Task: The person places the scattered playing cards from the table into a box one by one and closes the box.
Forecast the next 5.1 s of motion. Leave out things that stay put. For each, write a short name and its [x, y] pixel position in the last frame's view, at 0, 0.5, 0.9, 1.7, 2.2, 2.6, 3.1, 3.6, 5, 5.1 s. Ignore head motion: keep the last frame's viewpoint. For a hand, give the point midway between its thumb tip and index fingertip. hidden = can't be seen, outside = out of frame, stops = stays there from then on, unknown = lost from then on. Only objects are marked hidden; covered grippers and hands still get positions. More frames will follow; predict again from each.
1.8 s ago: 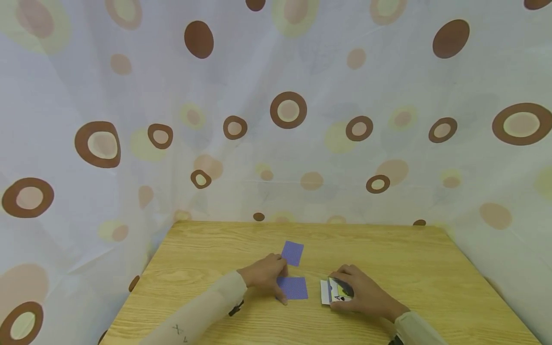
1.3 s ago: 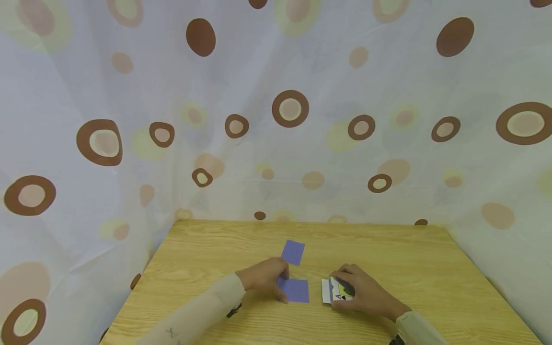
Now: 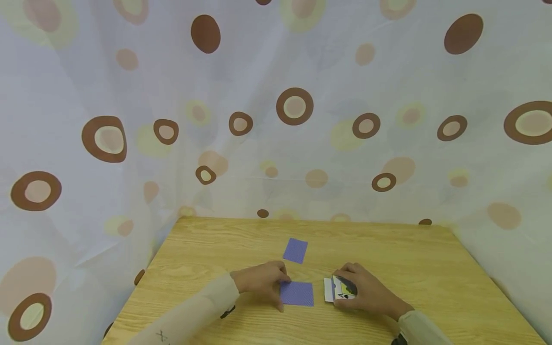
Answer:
purple-backed playing card: [297, 293] [299, 292] [302, 297] [303, 303] [303, 300] [302, 287] [307, 283] [311, 279] [318, 285] [318, 285]
left hand: [294, 290] [296, 290] [299, 291] [301, 294] [300, 294] [301, 283] [306, 280] [309, 275] [318, 278] [318, 278]

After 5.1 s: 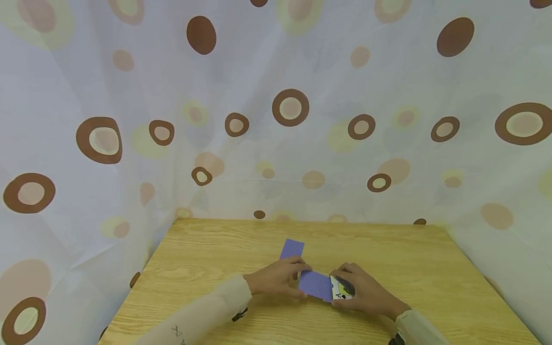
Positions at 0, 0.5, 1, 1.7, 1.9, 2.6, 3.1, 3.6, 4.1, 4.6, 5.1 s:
purple-backed playing card: [315, 286] [318, 285] [323, 286] [325, 287] [325, 287] [328, 287] [330, 288] hidden hidden hidden hidden
left hand: [315, 279] [319, 278] [324, 281] [330, 282] [326, 281] [333, 283] [335, 289] [334, 284] [311, 259] [302, 250] [297, 249]

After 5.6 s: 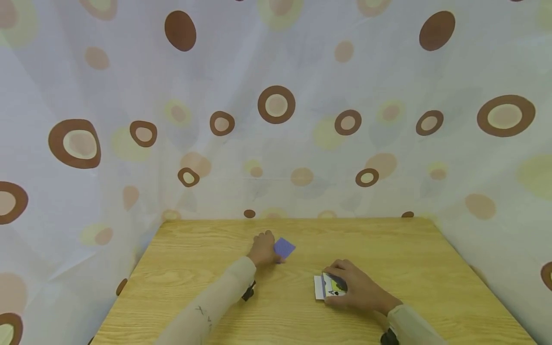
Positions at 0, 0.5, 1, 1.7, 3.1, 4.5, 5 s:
purple-backed playing card: [283, 249] [281, 250] [281, 256] [278, 258] [292, 277] [304, 282] [306, 282]
left hand: [285, 249] [284, 251] [283, 260] [282, 256] [296, 273] [307, 277] [311, 276]

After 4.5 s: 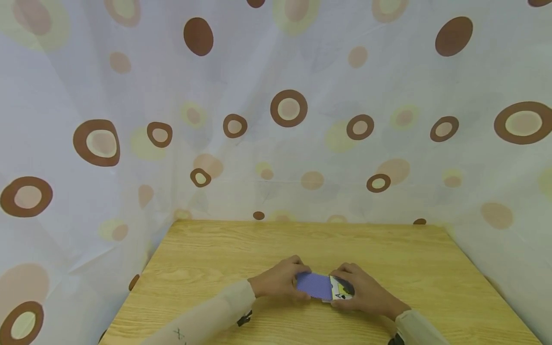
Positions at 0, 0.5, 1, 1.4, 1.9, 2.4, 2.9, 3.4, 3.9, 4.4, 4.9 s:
purple-backed playing card: [314, 286] [316, 285] [320, 287] [322, 288] [322, 288] [326, 288] [329, 288] hidden hidden hidden hidden
playing card box: [342, 288] [342, 289] [341, 288] [342, 288] [341, 288] [341, 288] [342, 288] [342, 287] [339, 279] [330, 270] [326, 269]
left hand: [316, 281] [320, 280] [327, 284] [329, 283] [320, 282] [328, 283] [333, 284] [334, 290] [331, 276] [320, 271] [324, 268]
right hand: [333, 283] [333, 284] [332, 283] [332, 283] [332, 284] [333, 283] [333, 283] [333, 282] [331, 272] [330, 249] [326, 250]

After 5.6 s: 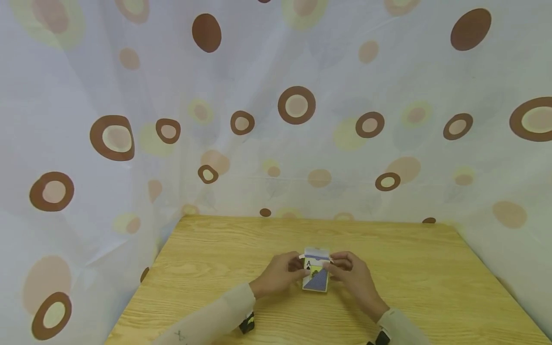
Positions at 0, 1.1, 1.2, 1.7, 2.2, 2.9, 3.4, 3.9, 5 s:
left hand: [314, 264] [310, 258] [310, 256] [310, 254] [315, 254] [313, 257] [312, 259] stops

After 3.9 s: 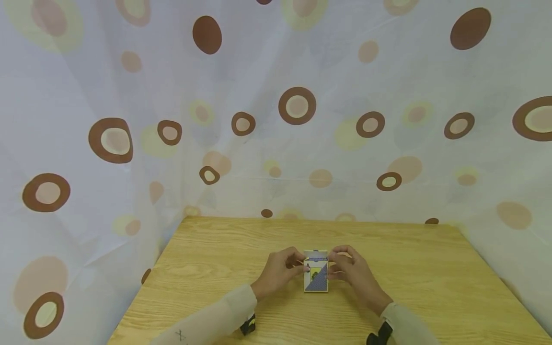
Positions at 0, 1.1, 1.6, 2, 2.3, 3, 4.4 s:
right hand: [334, 249] [331, 252] [329, 251] [328, 252] [330, 255] [329, 254] [325, 271]

